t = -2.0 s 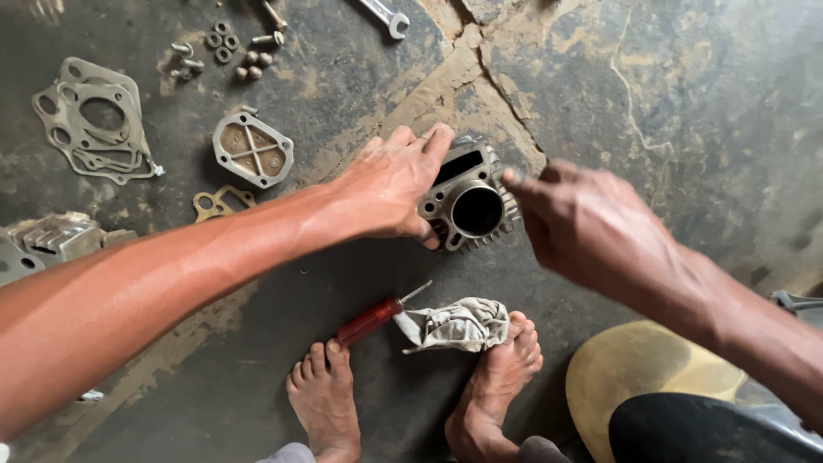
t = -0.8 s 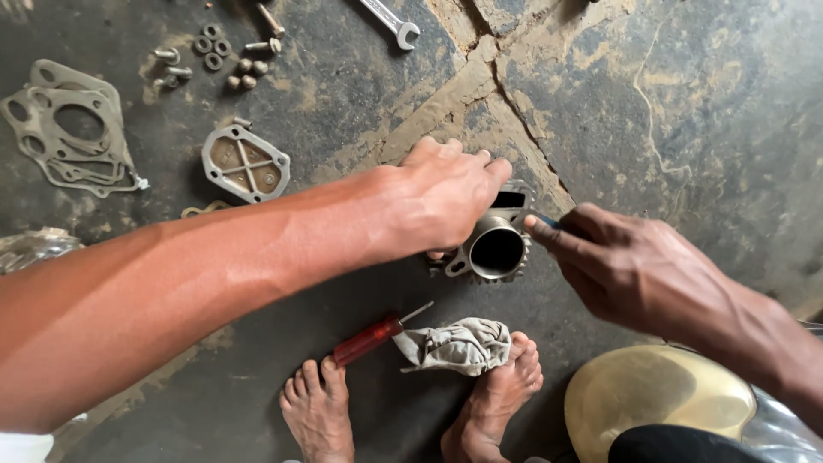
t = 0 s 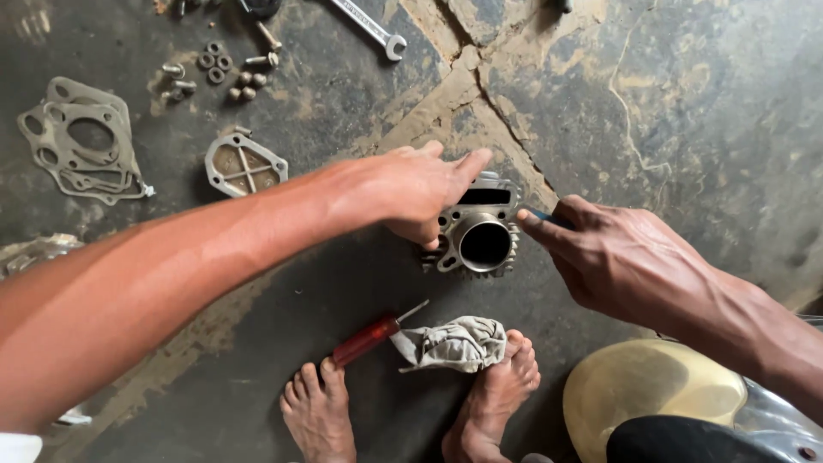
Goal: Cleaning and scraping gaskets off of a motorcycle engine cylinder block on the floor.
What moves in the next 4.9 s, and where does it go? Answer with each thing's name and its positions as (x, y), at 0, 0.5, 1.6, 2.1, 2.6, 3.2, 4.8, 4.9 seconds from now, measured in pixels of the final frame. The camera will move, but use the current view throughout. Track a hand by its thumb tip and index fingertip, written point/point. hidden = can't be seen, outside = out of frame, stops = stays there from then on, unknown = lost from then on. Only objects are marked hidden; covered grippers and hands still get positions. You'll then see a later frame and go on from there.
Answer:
blue-handled scraper knife: (540, 215) (531, 217) (532, 200) (534, 194) (534, 192) (537, 193) (555, 195) (547, 194)
left hand: (427, 249)/(480, 144) (422, 246)/(484, 147) (428, 252)/(478, 145) (427, 249)/(483, 140) (427, 250)/(483, 140) (425, 250)/(486, 142) (447, 234)/(418, 215) (444, 238)/(414, 220)
right hand: (555, 253)/(512, 208) (550, 258)/(509, 202) (537, 236)/(513, 193) (541, 229)/(515, 192) (547, 228)/(518, 194) (553, 225)/(518, 193) (560, 201)/(537, 180) (560, 214)/(539, 191)

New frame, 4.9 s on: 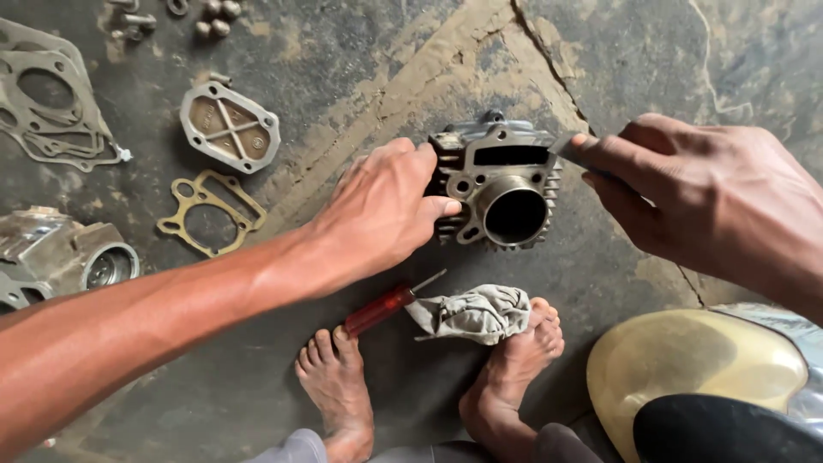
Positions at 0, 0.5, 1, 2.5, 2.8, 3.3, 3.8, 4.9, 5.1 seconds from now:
finned metal engine cylinder block: (502, 186) (496, 187) (493, 195) (467, 195) stops
blue-handled scraper knife: (589, 158) (534, 133) (514, 136) hidden (536, 176) (511, 166) (533, 185) (536, 176) (524, 175)
left hand: (452, 206)/(418, 181) (454, 225)/(427, 170) (487, 259)/(426, 153) (442, 263)/(463, 127) (444, 253)/(465, 129) (440, 260)/(466, 130) (450, 253)/(468, 131) (440, 248)/(445, 124) (419, 218)/(447, 119)
right hand: (602, 187)/(579, 152) (561, 153)/(520, 129) (563, 156)/(497, 133) (559, 205)/(534, 168) (555, 219)/(533, 169) (525, 191)/(521, 171) (550, 218)/(530, 183) (551, 212)/(508, 171) (556, 203)/(497, 170)

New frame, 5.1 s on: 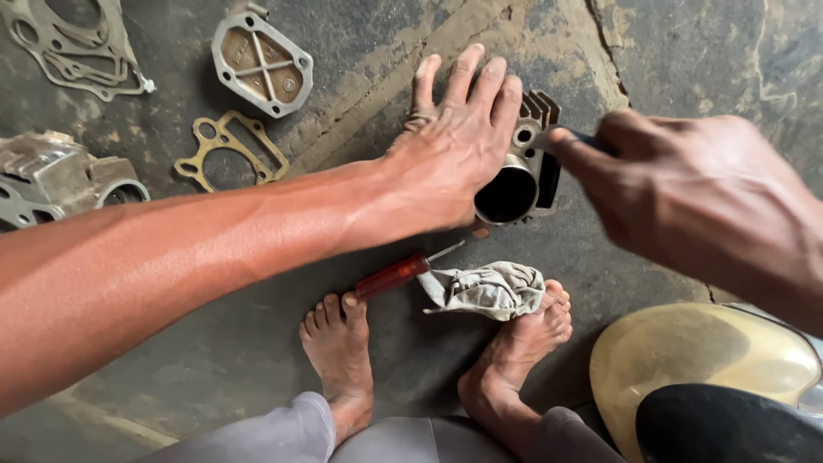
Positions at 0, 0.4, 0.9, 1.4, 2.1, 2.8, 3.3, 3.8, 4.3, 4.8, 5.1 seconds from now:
blue-handled scraper knife: (585, 140) (594, 147) (598, 142) (602, 136) (593, 135) (561, 113) (590, 118) (558, 139) (557, 147) (570, 154) (563, 147)
left hand: (460, 180)/(506, 75) (465, 214)/(503, 81) (469, 217)/(501, 77) (469, 206)/(489, 58) (483, 216)/(489, 47) (482, 219)/(490, 44) (486, 214)/(497, 46) (482, 207)/(489, 44) (465, 197)/(488, 49) (479, 216)/(489, 48) (478, 213)/(487, 51)
right hand: (617, 171)/(554, 133) (601, 184)/(564, 140) (609, 183)/(573, 136) (615, 184)/(587, 129) (609, 179)/(569, 131) (574, 150)/(533, 116) (594, 170)/(560, 116) (572, 180)/(529, 135) (574, 180)/(528, 136) (591, 191)/(553, 139) (578, 187)/(546, 130)

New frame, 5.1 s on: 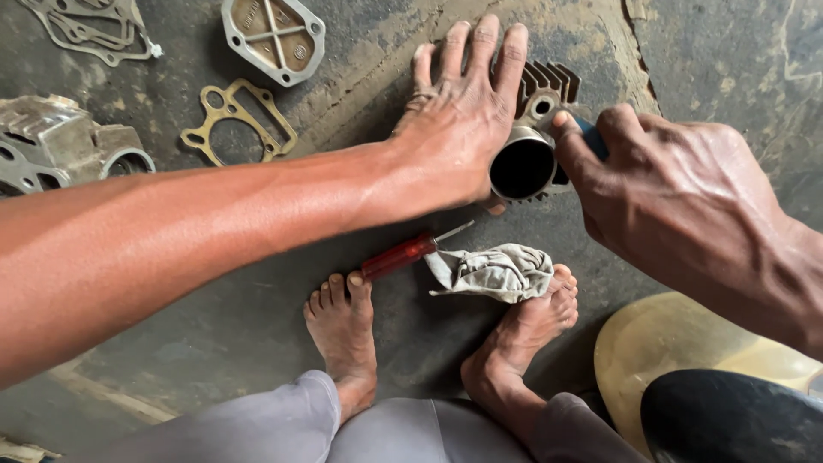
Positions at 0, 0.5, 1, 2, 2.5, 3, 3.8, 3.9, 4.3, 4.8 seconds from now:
blue-handled scraper knife: (586, 131) (583, 136) (573, 126) (581, 126) (595, 157) (588, 120) (576, 112) (578, 117) (579, 124) (578, 110)
left hand: (493, 199)/(511, 29) (499, 209)/(510, 30) (496, 206)/(511, 26) (502, 201)/(510, 32) (489, 207)/(503, 36) (495, 201)/(509, 32) (498, 198)/(502, 55) (498, 198)/(504, 58) (496, 201)/(497, 60) (495, 205)/(499, 54)
right hand: (601, 172)/(570, 113) (594, 161)/(562, 114) (592, 156)/(554, 113) (587, 165)/(555, 110) (592, 185)/(560, 110) (592, 172)/(569, 124) (578, 152)/(548, 100) (593, 158)/(554, 107) (604, 157)/(562, 112) (599, 148)/(557, 96)

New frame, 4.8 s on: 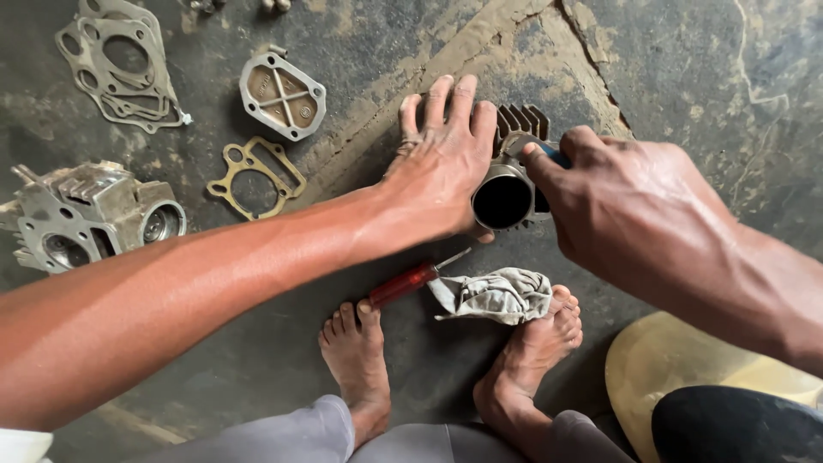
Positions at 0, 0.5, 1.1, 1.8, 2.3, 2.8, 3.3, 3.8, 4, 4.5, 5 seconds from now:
blue-handled scraper knife: (552, 154) (551, 162) (552, 164) (553, 160) (556, 126) (564, 151) (554, 146) (538, 153) (550, 165) (529, 151) (544, 161)
left hand: (487, 239)/(480, 107) (487, 240)/(483, 110) (484, 218)/(477, 102) (498, 238)/(481, 74) (494, 242)/(481, 78) (497, 236)/(469, 79) (492, 235)/(472, 81) (485, 233)/(472, 77) (483, 236)/(473, 80) (483, 239)/(464, 85) (488, 235)/(467, 87)
right hand: (572, 188)/(533, 142) (569, 201)/(535, 157) (569, 203)/(543, 167) (579, 192)/(534, 148) (566, 155)/(530, 121) (565, 188)/(537, 135) (558, 176)/(528, 132) (536, 184)/(508, 144) (550, 195)/(525, 150) (542, 178)/(512, 127) (552, 197)/(523, 147)

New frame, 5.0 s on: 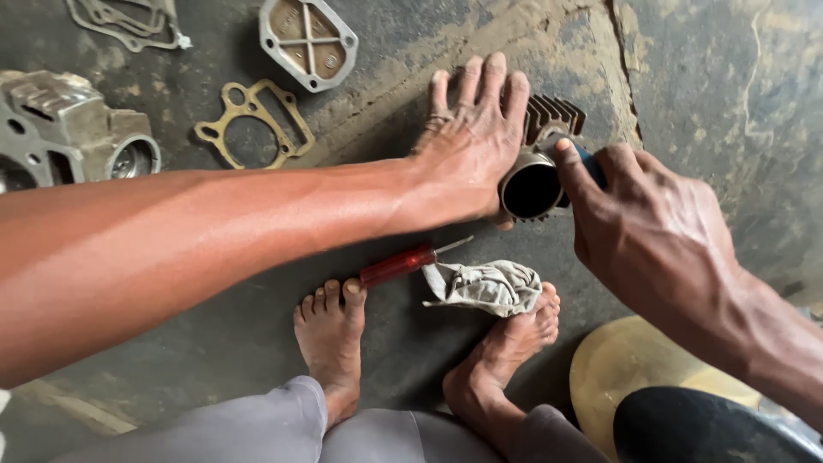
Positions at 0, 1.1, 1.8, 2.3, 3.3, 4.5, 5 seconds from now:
blue-handled scraper knife: (584, 158) (582, 139) (585, 164) (583, 156) (591, 148) (591, 153) (598, 163)
left hand: (506, 226)/(512, 72) (498, 230)/(510, 78) (492, 216)/(506, 76) (497, 227)/(504, 72) (505, 228)/(513, 79) (513, 219)/(520, 75) (498, 219)/(533, 84)
right hand: (587, 195)/(563, 142) (580, 170)/(566, 115) (582, 190)/(558, 145) (579, 189)/(558, 144) (591, 185)/(572, 135) (589, 187)/(567, 132) (607, 201)/(571, 149)

